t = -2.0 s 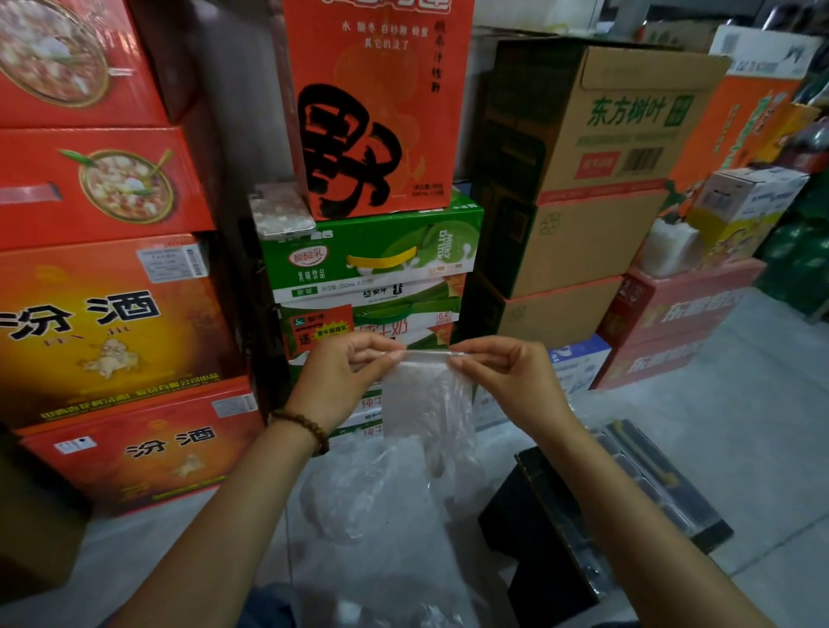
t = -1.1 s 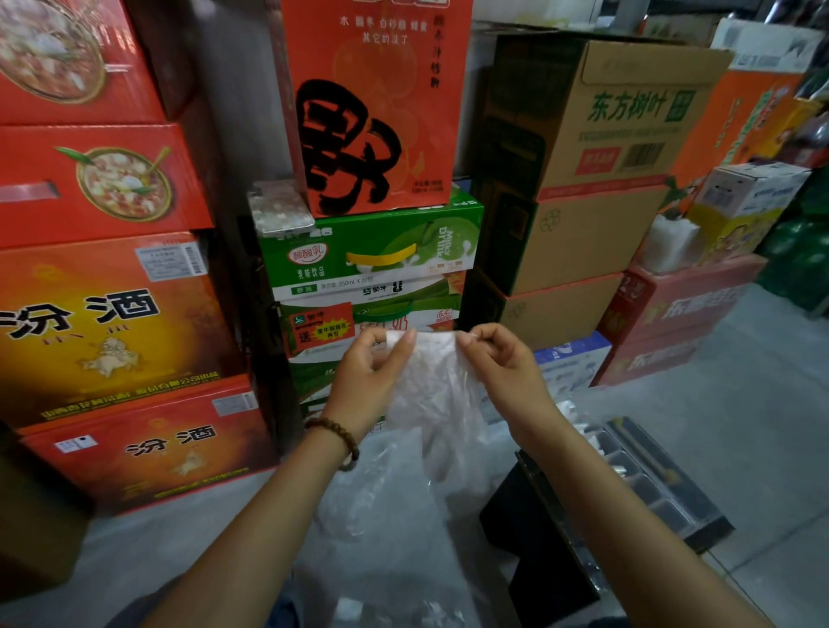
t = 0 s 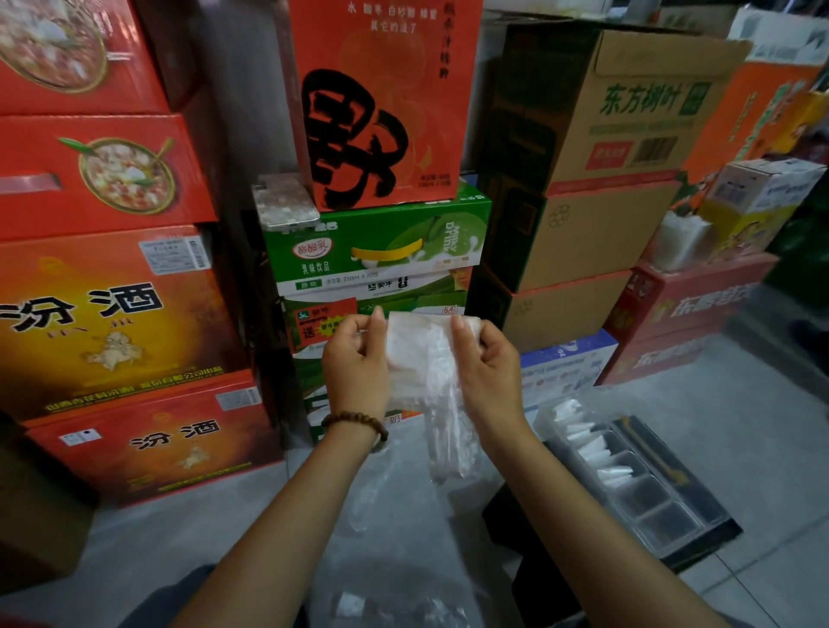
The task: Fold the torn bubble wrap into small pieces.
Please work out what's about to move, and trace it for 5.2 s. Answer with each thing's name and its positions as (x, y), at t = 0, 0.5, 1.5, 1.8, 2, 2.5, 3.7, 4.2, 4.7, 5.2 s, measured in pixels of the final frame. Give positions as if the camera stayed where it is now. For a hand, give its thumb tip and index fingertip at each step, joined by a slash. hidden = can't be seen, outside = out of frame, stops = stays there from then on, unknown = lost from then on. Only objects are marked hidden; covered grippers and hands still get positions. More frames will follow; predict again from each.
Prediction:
translucent plastic bag (wrap piece): (427, 375) (425, 343) (461, 368) (476, 384) (486, 399) (440, 388) (434, 391) (439, 382) (404, 362) (410, 355)
left hand: (378, 305)/(387, 334) (416, 334)/(416, 339) (441, 364)/(456, 319) (450, 371)/(467, 338) (446, 371)/(467, 340) (428, 348)/(451, 365) (466, 400)/(449, 365) (467, 404)/(451, 362) (435, 366)/(415, 344) (424, 368)/(415, 351)
right hand: (457, 319)/(452, 344) (439, 345)/(427, 363) (460, 360)/(426, 361) (457, 364)/(417, 370) (473, 387)/(435, 391) (456, 370)/(476, 357) (450, 354)/(467, 375) (457, 346)/(477, 373) (463, 335)/(423, 329) (436, 397)/(419, 356)

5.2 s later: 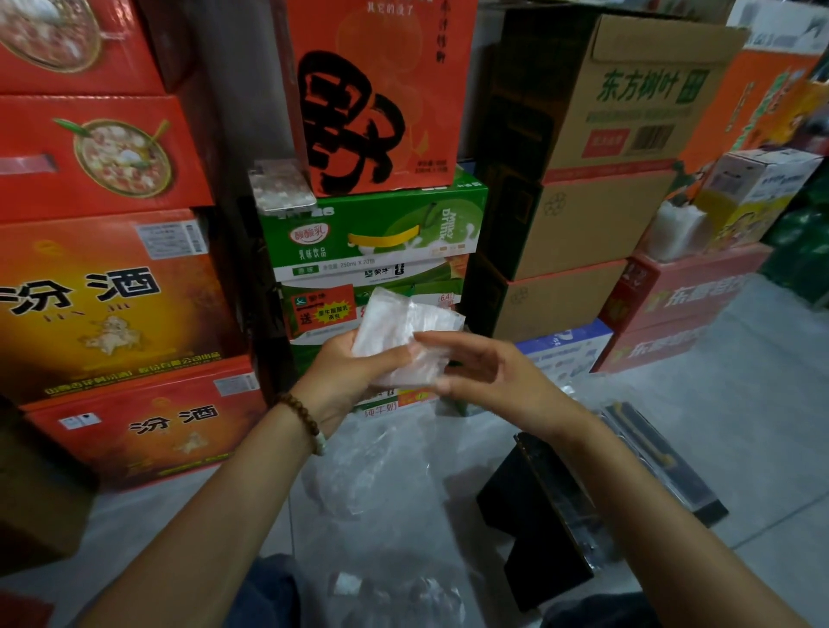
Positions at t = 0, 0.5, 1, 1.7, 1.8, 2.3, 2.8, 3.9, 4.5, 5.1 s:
translucent plastic bag (wrap piece): (405, 337) (437, 336) (453, 313) (424, 324) (423, 325) (413, 325) (418, 332) (430, 353) (414, 331) (427, 336)
left hand: (419, 350)/(411, 334) (434, 363)/(431, 316) (408, 313)/(408, 333) (420, 309)/(428, 316) (419, 310)/(427, 317) (401, 306)/(410, 316) (415, 311)/(417, 314) (388, 290)/(410, 325) (409, 323)/(415, 319) (414, 325)/(402, 308)
right hand: (430, 377)/(414, 338) (456, 348)/(447, 330) (470, 320)/(462, 330) (441, 324)/(438, 338) (442, 319)/(439, 339) (448, 311)/(432, 330) (451, 303)/(441, 303) (463, 308)/(451, 343) (450, 318)/(460, 305) (435, 332)/(434, 313)

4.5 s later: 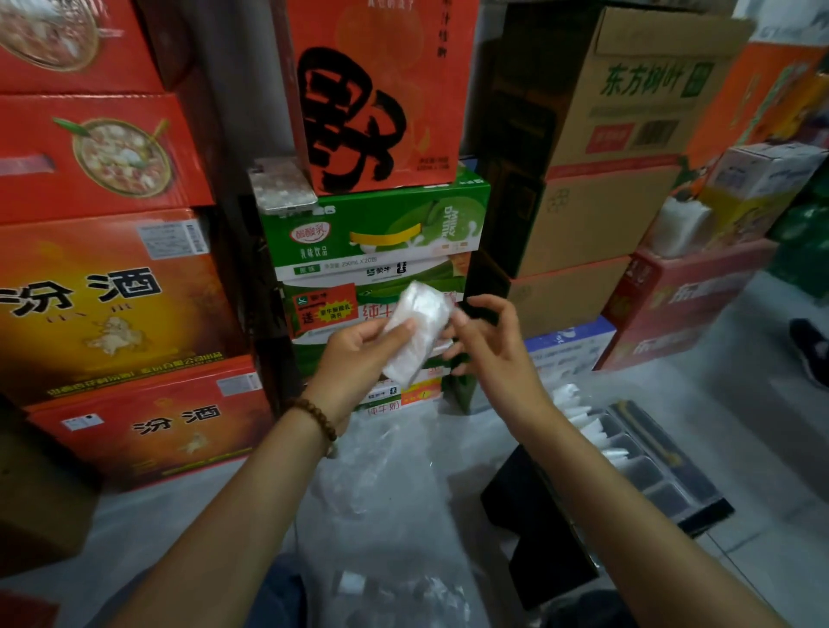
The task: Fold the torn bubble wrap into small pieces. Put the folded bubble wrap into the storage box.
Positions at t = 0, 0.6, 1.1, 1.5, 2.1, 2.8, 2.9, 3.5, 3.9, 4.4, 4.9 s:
translucent plastic bag (wrap piece): (417, 330) (430, 335) (428, 343) (426, 347) (439, 331) (520, 324) (538, 330) (621, 407) (624, 433) (635, 484) (628, 487)
left hand: (412, 323)/(418, 319) (417, 325)/(405, 307) (420, 335)/(422, 314) (417, 334)/(423, 327) (424, 321)/(422, 323) (508, 317)/(511, 319) (528, 324)/(532, 326) (615, 410)/(617, 414) (622, 446)/(609, 434) (635, 485)/(634, 482) (623, 483)/(619, 465)
right hand: (454, 317)/(463, 304) (438, 331)/(437, 313) (435, 344)/(436, 322) (438, 339)/(440, 326) (440, 336)/(434, 324) (532, 326)/(513, 322) (554, 331)/(541, 334) (649, 407)/(634, 409) (652, 430)/(641, 430) (654, 474)/(651, 481) (634, 489)/(631, 479)

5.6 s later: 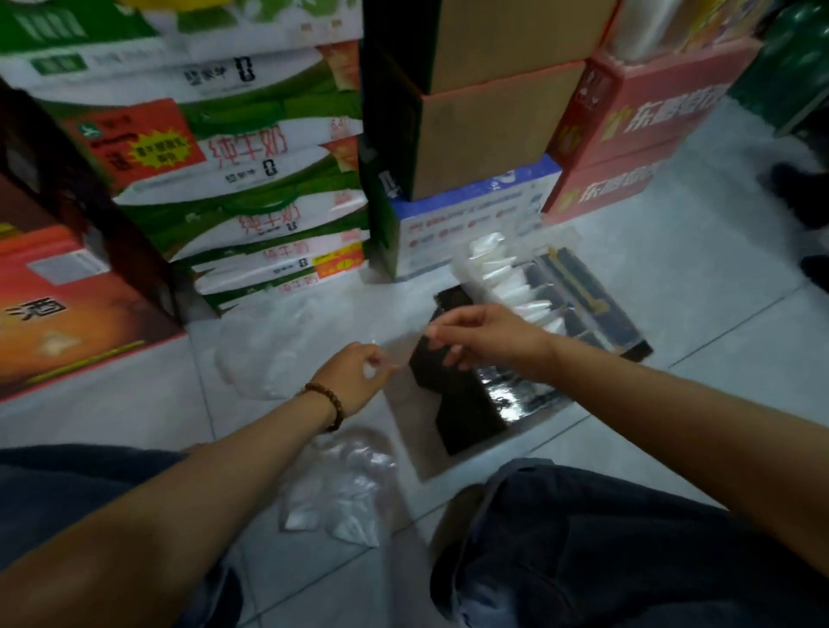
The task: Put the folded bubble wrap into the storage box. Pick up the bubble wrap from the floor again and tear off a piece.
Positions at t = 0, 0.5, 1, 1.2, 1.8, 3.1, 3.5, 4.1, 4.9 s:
translucent plastic bag (wrap piece): (339, 487) (339, 487) (317, 438) (311, 401) (235, 309) (202, 203) (247, 222) (178, 220) (228, 277)
left hand: (396, 364)/(391, 365) (311, 468)/(277, 475) (309, 388)/(301, 383) (306, 332)/(302, 362) (147, 186)/(122, 175) (39, 101)/(64, 126) (129, 150)/(158, 179) (34, 112)/(61, 128) (23, 40)/(157, 105)
right hand: (430, 335)/(428, 338) (373, 465)/(392, 466) (319, 410)/(322, 414) (305, 360)/(306, 367) (304, 203)/(298, 223) (272, 173)/(275, 190) (280, 165)/(288, 213) (281, 232)/(322, 276) (268, 104)/(300, 165)

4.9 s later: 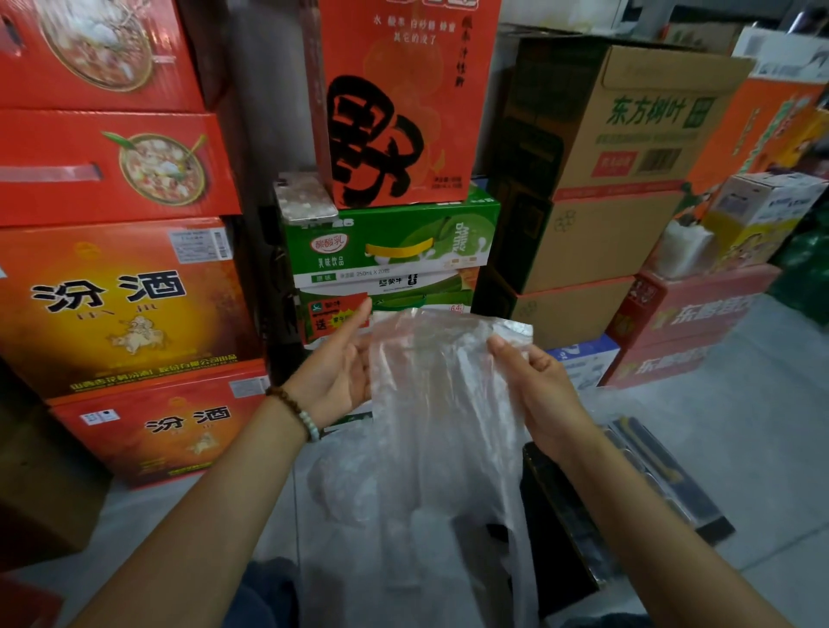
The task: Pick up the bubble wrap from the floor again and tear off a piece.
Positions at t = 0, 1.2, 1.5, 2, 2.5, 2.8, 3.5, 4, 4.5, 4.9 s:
translucent plastic bag (wrap piece): (447, 421) (459, 390) (454, 403) (455, 410) (456, 405) (461, 406) (494, 345) (494, 328) (493, 355) (474, 392)
left hand: (385, 303)/(413, 323) (443, 338)/(459, 329) (436, 337)/(454, 334) (431, 330)/(454, 338) (430, 331)/(447, 331) (441, 346)/(450, 353) (462, 341)/(488, 355) (418, 322)/(424, 331) (470, 369)/(472, 364) (452, 375)/(457, 391)
right hand: (485, 335)/(484, 360) (464, 330)/(435, 326) (458, 334)/(440, 332) (471, 329)/(455, 331) (473, 327)/(458, 333) (468, 330)/(455, 336) (550, 275)/(516, 273) (580, 277)/(546, 275) (531, 292)/(499, 298) (530, 305)/(519, 327)

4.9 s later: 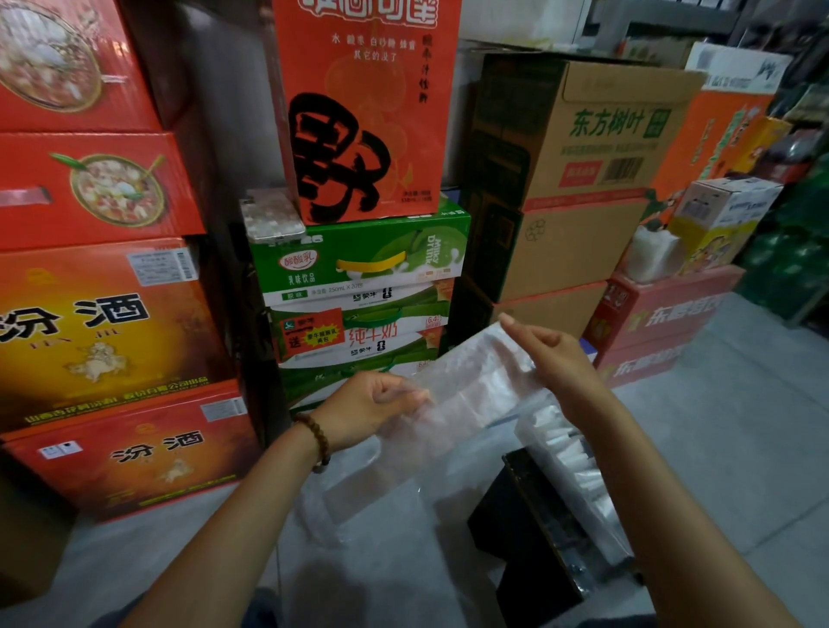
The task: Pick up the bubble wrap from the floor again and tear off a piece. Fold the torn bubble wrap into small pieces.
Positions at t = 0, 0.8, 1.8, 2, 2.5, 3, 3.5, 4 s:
translucent plastic bag (wrap piece): (447, 408) (460, 411) (419, 358) (418, 362) (422, 391) (422, 393) (415, 385) (428, 387)
left hand: (425, 391)/(430, 408) (443, 428)/(451, 412) (392, 340)/(388, 324) (389, 337)/(375, 305) (395, 350)/(401, 340) (392, 346)/(393, 343) (387, 334)/(382, 344) (413, 348)/(417, 365)
right hand: (499, 318)/(490, 340) (501, 314)/(494, 338) (444, 354)/(439, 356) (451, 350)/(451, 329) (451, 351)/(445, 339) (451, 348)/(449, 337) (450, 341)/(451, 348) (446, 328)/(431, 347)

